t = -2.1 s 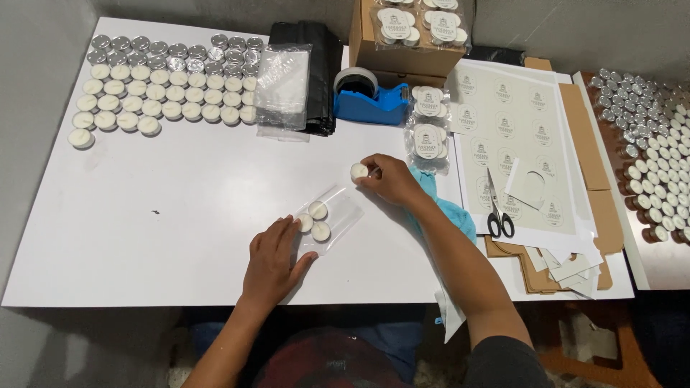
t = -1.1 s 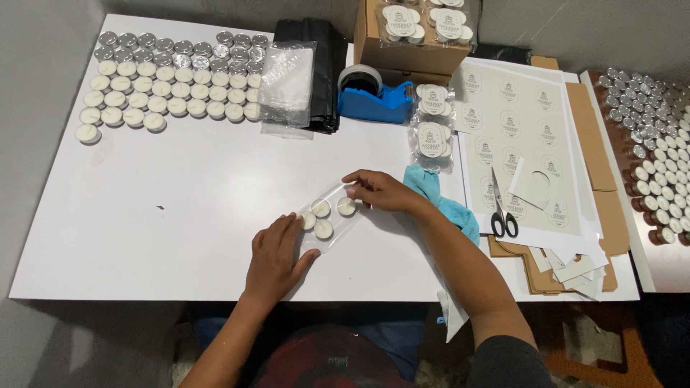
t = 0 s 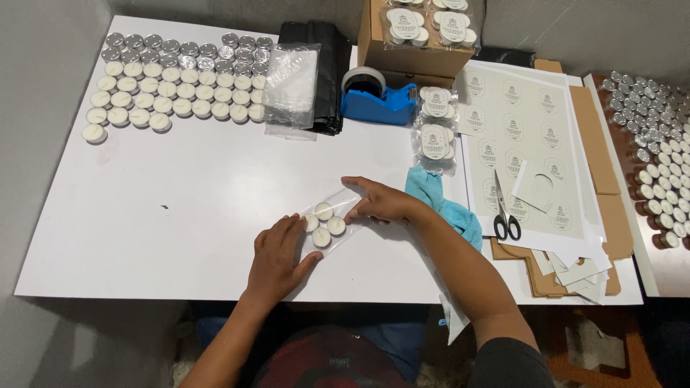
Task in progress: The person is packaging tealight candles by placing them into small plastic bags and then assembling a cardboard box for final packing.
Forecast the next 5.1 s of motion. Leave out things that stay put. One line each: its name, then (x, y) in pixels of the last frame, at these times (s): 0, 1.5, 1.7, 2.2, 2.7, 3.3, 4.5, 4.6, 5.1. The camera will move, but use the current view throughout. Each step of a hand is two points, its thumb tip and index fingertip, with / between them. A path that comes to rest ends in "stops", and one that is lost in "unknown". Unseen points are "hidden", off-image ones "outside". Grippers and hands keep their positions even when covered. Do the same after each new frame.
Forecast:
clear plastic bag with tealights: (331, 220) (343, 215) (344, 216) (345, 216) (345, 217) (345, 218) (340, 221) stops
white tealight candle: (336, 225) (349, 215) (353, 215) stops
oval printed paper label: (436, 139) (438, 141) (449, 147) (470, 141) (372, 157) (348, 171) (340, 211) (341, 214) (338, 221)
left hand: (319, 253)/(303, 223) (340, 240)/(319, 213) (345, 240)/(323, 212) (317, 195)/(318, 177) (322, 187)/(331, 178) (328, 182)/(328, 182) (326, 190)/(328, 186) stops
right hand: (355, 215)/(344, 182) (434, 149)/(463, 135) (446, 152)/(466, 139) (470, 145)/(475, 123) (385, 153)/(375, 137) (361, 163)/(351, 151) (348, 196)/(345, 191) (348, 200)/(345, 195) (349, 208)/(342, 203)

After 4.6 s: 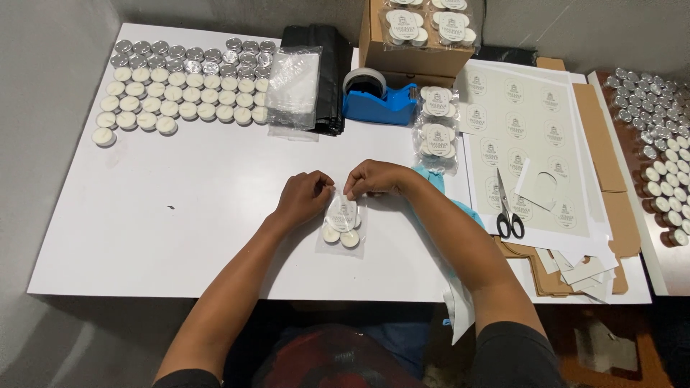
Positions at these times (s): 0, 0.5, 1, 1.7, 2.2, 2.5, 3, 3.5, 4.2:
left hand: (330, 190)/(330, 186) (330, 190)/(329, 186) (322, 203)/(325, 200) (325, 210)/(325, 205) (322, 241)/(330, 207) (322, 239)/(327, 207) (330, 238)/(334, 210) (327, 226)/(332, 208) (335, 249)/(328, 231)
right hand: (350, 200)/(347, 194) (351, 208)/(344, 202) (354, 194)/(345, 182) (357, 195)/(346, 181) (371, 221)/(370, 217) (371, 219)/(370, 218) (371, 248)/(373, 231) (373, 234)/(376, 224) (352, 252)/(365, 208)

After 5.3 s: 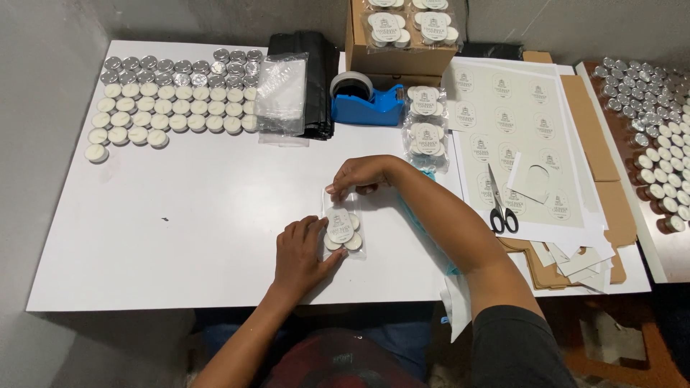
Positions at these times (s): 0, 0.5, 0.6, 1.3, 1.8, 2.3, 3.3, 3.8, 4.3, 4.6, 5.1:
clear plastic bag with tealights: (343, 224) (344, 226) (344, 226) (345, 226) (344, 226) (345, 226) (345, 226) (350, 198) (350, 189) stops
left hand: (342, 250)/(324, 221) (341, 250)/(325, 223) (342, 251)/(325, 223) (342, 249)/(326, 224) (342, 250)/(326, 223) (331, 229)/(319, 214) (325, 209)/(325, 214) (328, 187)/(327, 193) (325, 181)/(324, 185) stops
right hand: (328, 191)/(332, 200) (337, 195)/(344, 205) (337, 197)/(345, 206) (340, 199)/(343, 206) (341, 195)/(337, 198) (347, 187)/(346, 183) (366, 212)/(365, 212) (379, 193)/(377, 192) (372, 177)/(375, 176) (370, 178)/(371, 175) (371, 178)/(369, 176)

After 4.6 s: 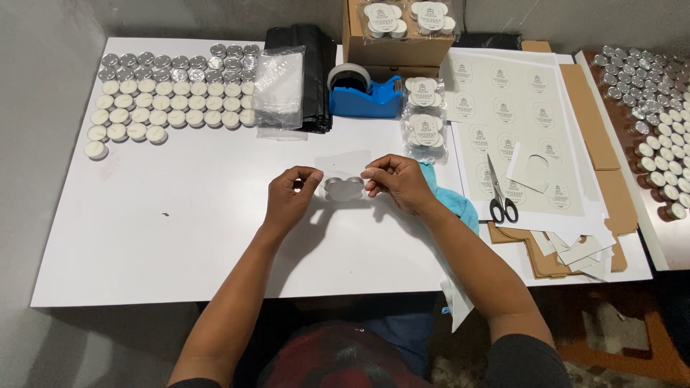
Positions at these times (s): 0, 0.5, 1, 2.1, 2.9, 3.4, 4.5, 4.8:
clear plastic bag with tealights: (344, 185) (345, 185) (347, 180) (339, 225) stops
left hand: (320, 173)/(320, 176) (324, 175)/(322, 174) (325, 164)/(325, 161) (319, 247)/(320, 244) (330, 223)/(329, 213) stops
right hand: (367, 171)/(367, 168) (367, 172)/(365, 169) (370, 159)/(369, 161) (357, 242)/(360, 240) (356, 224)/(356, 224) (359, 224)/(357, 225) (398, 122)/(395, 120) (392, 79)/(392, 77)

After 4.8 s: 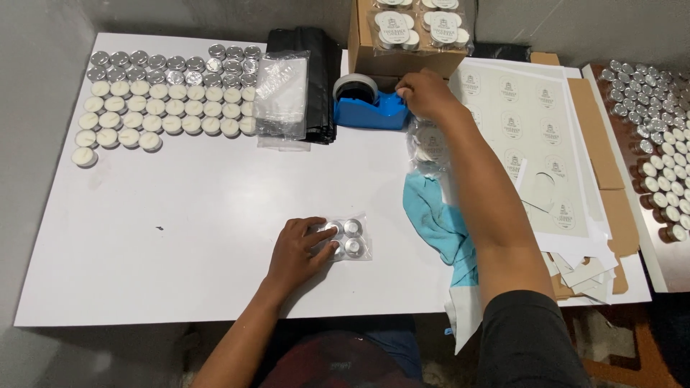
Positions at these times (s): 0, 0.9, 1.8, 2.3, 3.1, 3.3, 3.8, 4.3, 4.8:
piece of clear tape: hidden (399, 95) (408, 96) (410, 97) (372, 181) (366, 202) (347, 228) (336, 222) (330, 223)
right hand: (402, 90)/(401, 88) (407, 92)/(404, 99) (419, 95)/(419, 99) (418, 96)/(421, 95) (377, 184)/(372, 175) (366, 201)/(365, 200) (354, 227)/(354, 227) (348, 230)/(329, 219) (348, 230)/(326, 221)

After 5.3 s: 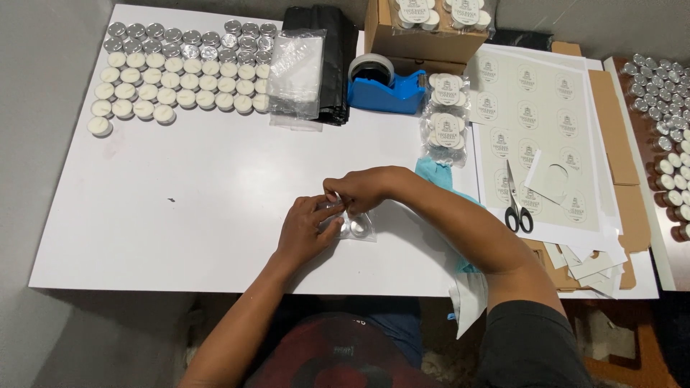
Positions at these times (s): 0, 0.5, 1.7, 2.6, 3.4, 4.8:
clear plastic bag with tealights: (350, 221) (350, 221) (351, 219) (350, 218) (351, 217) (363, 196)
left hand: (340, 219)/(343, 210) (340, 220)/(342, 210) (340, 218)/(343, 210) (341, 217)/(343, 208) (341, 217)/(343, 206) (348, 204)/(350, 189)
right hand: (355, 212)/(338, 202) (358, 216)/(341, 202) (355, 205)/(356, 188) (361, 245)/(346, 213) (362, 248)/(352, 216) (377, 207)/(374, 197)

